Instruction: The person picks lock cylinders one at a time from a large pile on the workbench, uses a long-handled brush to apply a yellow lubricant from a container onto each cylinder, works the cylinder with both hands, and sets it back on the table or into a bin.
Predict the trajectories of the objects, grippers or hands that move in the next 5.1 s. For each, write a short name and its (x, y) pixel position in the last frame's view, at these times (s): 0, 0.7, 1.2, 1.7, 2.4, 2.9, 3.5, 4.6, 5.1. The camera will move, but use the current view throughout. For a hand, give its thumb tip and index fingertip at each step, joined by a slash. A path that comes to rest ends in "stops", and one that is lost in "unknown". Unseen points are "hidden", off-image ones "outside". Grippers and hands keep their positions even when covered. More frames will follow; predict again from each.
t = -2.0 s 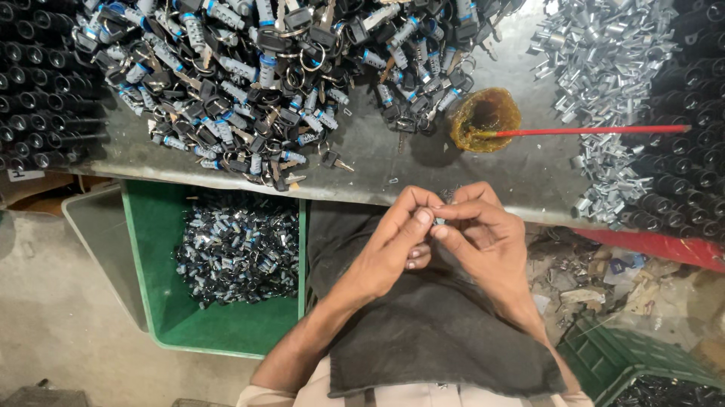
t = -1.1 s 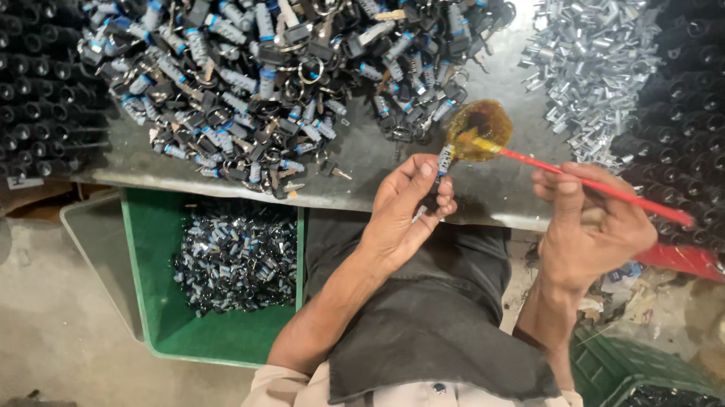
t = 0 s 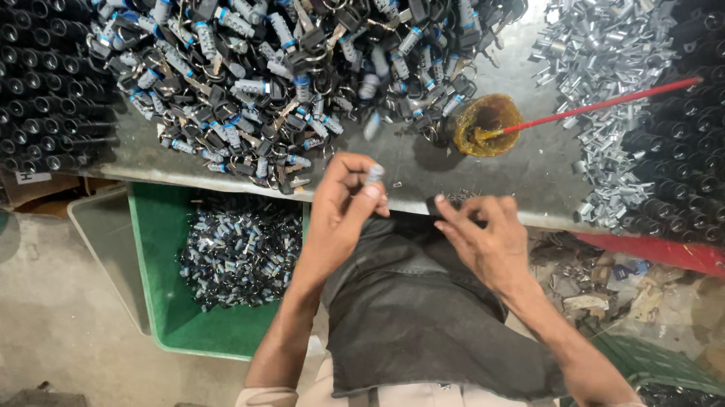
red long-handled brush: (587, 109) (587, 109) (587, 109) (587, 109) (587, 109) (572, 116) (583, 165) (584, 128) (584, 128)
gray lock cylinder with keys: (374, 177) (412, 209) (427, 194) (436, 202) (441, 200) (447, 160) (451, 175) hidden hidden
gray lock cylinder with keys: (373, 125) (373, 125) (373, 125) (373, 125) (373, 125) (373, 125) (373, 125) (438, 207) (444, 212)
left hand: (375, 186)/(376, 173) (428, 216)/(427, 218) (429, 203)/(443, 186) (429, 209)/(441, 198) (428, 207)/(444, 196) (430, 170)/(437, 164) (440, 184)/(450, 177) (427, 216)/(435, 202) (435, 220)/(443, 210)
right hand: (440, 224)/(436, 200) (436, 228)/(441, 218) (448, 212)/(456, 206) (449, 214)/(456, 210) (446, 212)/(459, 205) (541, 121)/(548, 111) (563, 161)/(563, 154) (450, 219)/(461, 216) (446, 223)/(464, 211)

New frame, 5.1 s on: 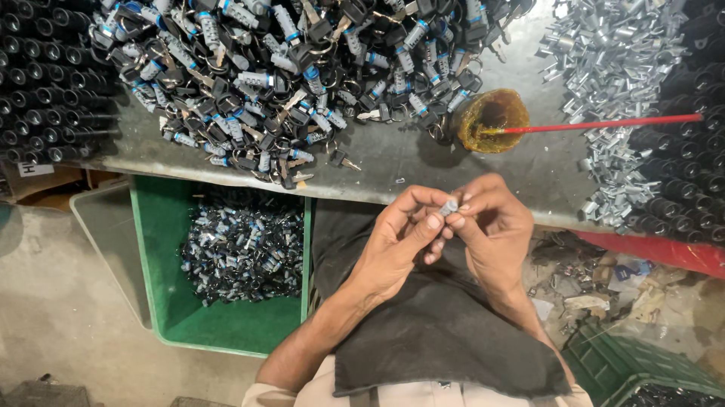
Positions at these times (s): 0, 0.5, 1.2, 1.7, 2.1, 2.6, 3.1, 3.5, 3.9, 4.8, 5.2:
red long-handled brush: (591, 124) (577, 145) (588, 134) (588, 134) (588, 134) (588, 134) (588, 134) (597, 150) (602, 180) (593, 106) (593, 106)
gray lock cylinder with keys: (447, 208) (454, 147) hidden hidden hidden hidden hidden hidden hidden hidden hidden
gray lock cylinder with keys: hidden hidden hidden (345, 137) (423, 191) (435, 198) (442, 197) (449, 143) (452, 154) hidden hidden
gray lock cylinder with keys: (417, 104) (417, 104) (417, 104) (417, 104) (417, 104) (417, 104) (417, 104) (417, 104) (417, 104) (413, 138) (418, 200)
left hand: (437, 217)/(446, 206) (437, 155)/(451, 152) (389, 138)/(368, 144) (345, 142)/(365, 125) (411, 191)/(432, 187) (426, 203)/(435, 196) (427, 205)/(439, 195) (431, 153)/(441, 151) (433, 163)/(444, 159) (407, 147)/(399, 131) (436, 206)/(438, 208)
right hand: (449, 220)/(467, 209) (566, 147)/(571, 140) (545, 166)/(538, 155) (442, 221)/(438, 197) (456, 212)/(453, 203) (443, 209)/(450, 201) (515, 168)/(528, 145) (568, 140)/(568, 137) (585, 168)/(583, 167) (438, 220)/(442, 192) (453, 218)/(459, 208)

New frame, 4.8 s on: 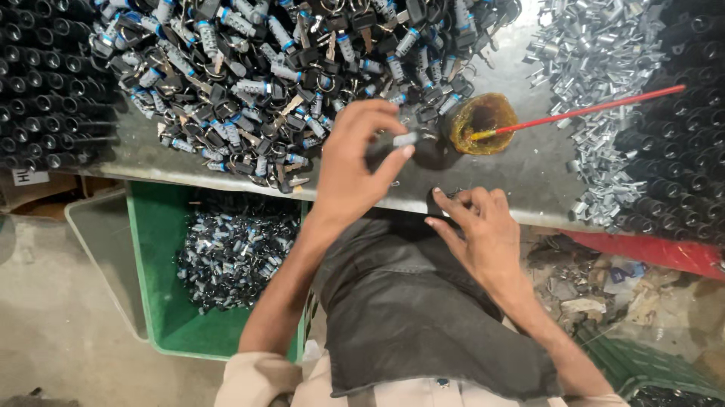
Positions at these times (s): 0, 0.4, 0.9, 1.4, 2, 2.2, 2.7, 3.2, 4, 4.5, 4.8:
red long-handled brush: (577, 113) (577, 113) (577, 113) (577, 113) (577, 113) (577, 113) (577, 113) (583, 157) (562, 153) stops
gray lock cylinder with keys: (406, 139) (413, 201) (420, 197) (414, 182) (435, 202) (437, 203) (444, 211) (443, 147) hidden hidden hidden
gray lock cylinder with keys: (397, 99) (397, 99) (397, 99) (397, 99) (397, 99) (397, 99) (397, 99) (397, 99) (397, 98) (368, 149) (410, 202)
left hand: (401, 151)/(393, 135) (431, 208)/(432, 211) (428, 204)/(421, 206) (419, 185)/(409, 182) (428, 213)/(432, 201) (428, 211)/(435, 202) (431, 214)/(445, 207) (426, 155)/(438, 151) (390, 119)/(380, 107) (350, 133)/(373, 146) (421, 204)/(426, 208)
right hand: (434, 223)/(436, 195) (448, 221)/(454, 211) (439, 218)/(442, 209) (444, 203)/(445, 191) (444, 210)/(454, 204) (443, 212)/(454, 203) (447, 217)/(471, 197) (564, 152)/(568, 146) (425, 196)/(426, 169) (429, 220)/(426, 205) (444, 228)/(452, 219)

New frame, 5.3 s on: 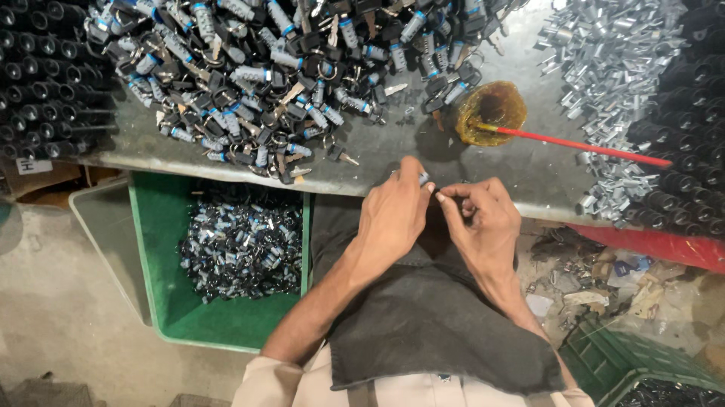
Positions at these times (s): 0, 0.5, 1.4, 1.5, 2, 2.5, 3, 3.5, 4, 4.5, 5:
red long-handled brush: (573, 145) (573, 145) (589, 161) (577, 164) (578, 140) stops
gray lock cylinder with keys: (423, 179) (427, 191) (447, 134) (449, 139) hidden hidden hidden hidden hidden hidden hidden
gray lock cylinder with keys: (358, 104) (358, 104) (358, 104) (358, 104) (358, 104) (371, 122) (383, 140) (407, 199) (416, 188) (427, 196) (445, 181)
left hand: (426, 186)/(413, 181) (417, 198)/(434, 188) (427, 148)/(440, 145) (427, 152)/(440, 151) (361, 167)/(358, 163) (384, 141)/(368, 126) (384, 147)/(376, 123) (397, 185)/(417, 204) (410, 198)/(427, 177) (423, 208)/(436, 186) (428, 196)/(440, 181)
right hand: (444, 201)/(450, 193) (435, 207)/(444, 203) (585, 154)/(585, 149) (578, 161)/(579, 153) (460, 200)/(458, 177) (426, 210)/(423, 200) (453, 207)/(457, 210) (441, 204)/(453, 195) (436, 207)/(446, 202) (440, 211)/(449, 205) (531, 165)/(573, 136)

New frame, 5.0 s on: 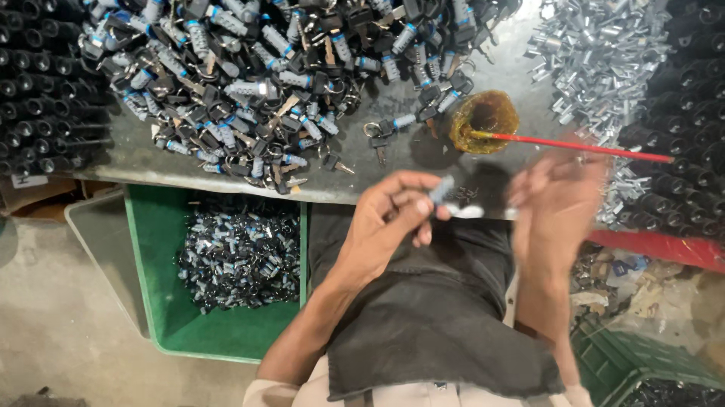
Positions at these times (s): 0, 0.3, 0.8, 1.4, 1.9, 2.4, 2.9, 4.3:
red long-handled brush: (570, 146) (574, 157) (603, 169) (578, 109) (578, 109) (578, 109) (578, 109) (599, 173)
gray lock cylinder with keys: (441, 189) (439, 144) (422, 216) hidden hidden hidden hidden hidden
gray lock cylinder with keys: (404, 121) (404, 121) (404, 121) (400, 131) (407, 198) (417, 205) (420, 208) hidden
left hand: (424, 203)/(435, 188) (422, 153)/(434, 150) (410, 226)/(415, 209) (391, 141)/(387, 124) (402, 209)/(404, 196) (408, 205)/(419, 204) (402, 203)/(420, 203) (410, 245)/(414, 229)
right hand: (525, 171)/(566, 141) (574, 154)/(573, 149) (588, 158)/(591, 150) (411, 174)/(418, 136) (438, 213)/(437, 206) (431, 215)/(443, 211) (430, 216)/(440, 212) (583, 161)/(589, 153)

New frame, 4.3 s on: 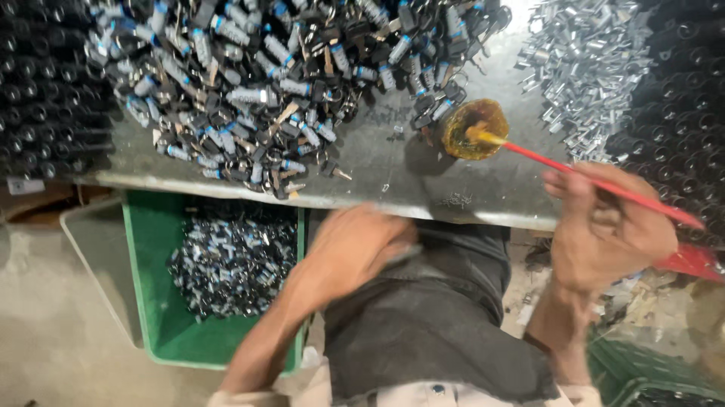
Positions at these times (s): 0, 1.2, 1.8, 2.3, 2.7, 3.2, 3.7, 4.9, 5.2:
red long-handled brush: (588, 179) (564, 117) (564, 117) (564, 117) (564, 117) (564, 117) (572, 169) (539, 177) (539, 177)
gray lock cylinder with keys: hidden (327, 180) (413, 209) (410, 192) (422, 202) (431, 198) (436, 151) hidden hidden
gray lock cylinder with keys: hidden (379, 85) (379, 85) (379, 85) (379, 85) (379, 85) (379, 85) (358, 139) (417, 195)
left hand: (407, 250)/(410, 234) (318, 176)/(347, 183) (426, 219)/(425, 221) (418, 193)/(424, 186) (417, 209)/(429, 198) (416, 208)/(431, 193) (415, 161)/(429, 159) (364, 142)/(346, 136) (406, 200)/(420, 188)
right hand: (573, 167)/(579, 160) (440, 228)/(439, 218) (436, 228)/(438, 217) (441, 209)/(446, 203) (433, 216)/(439, 209) (508, 170)/(526, 153) (575, 162)/(570, 162) (420, 225)/(418, 209) (440, 219)/(448, 211)

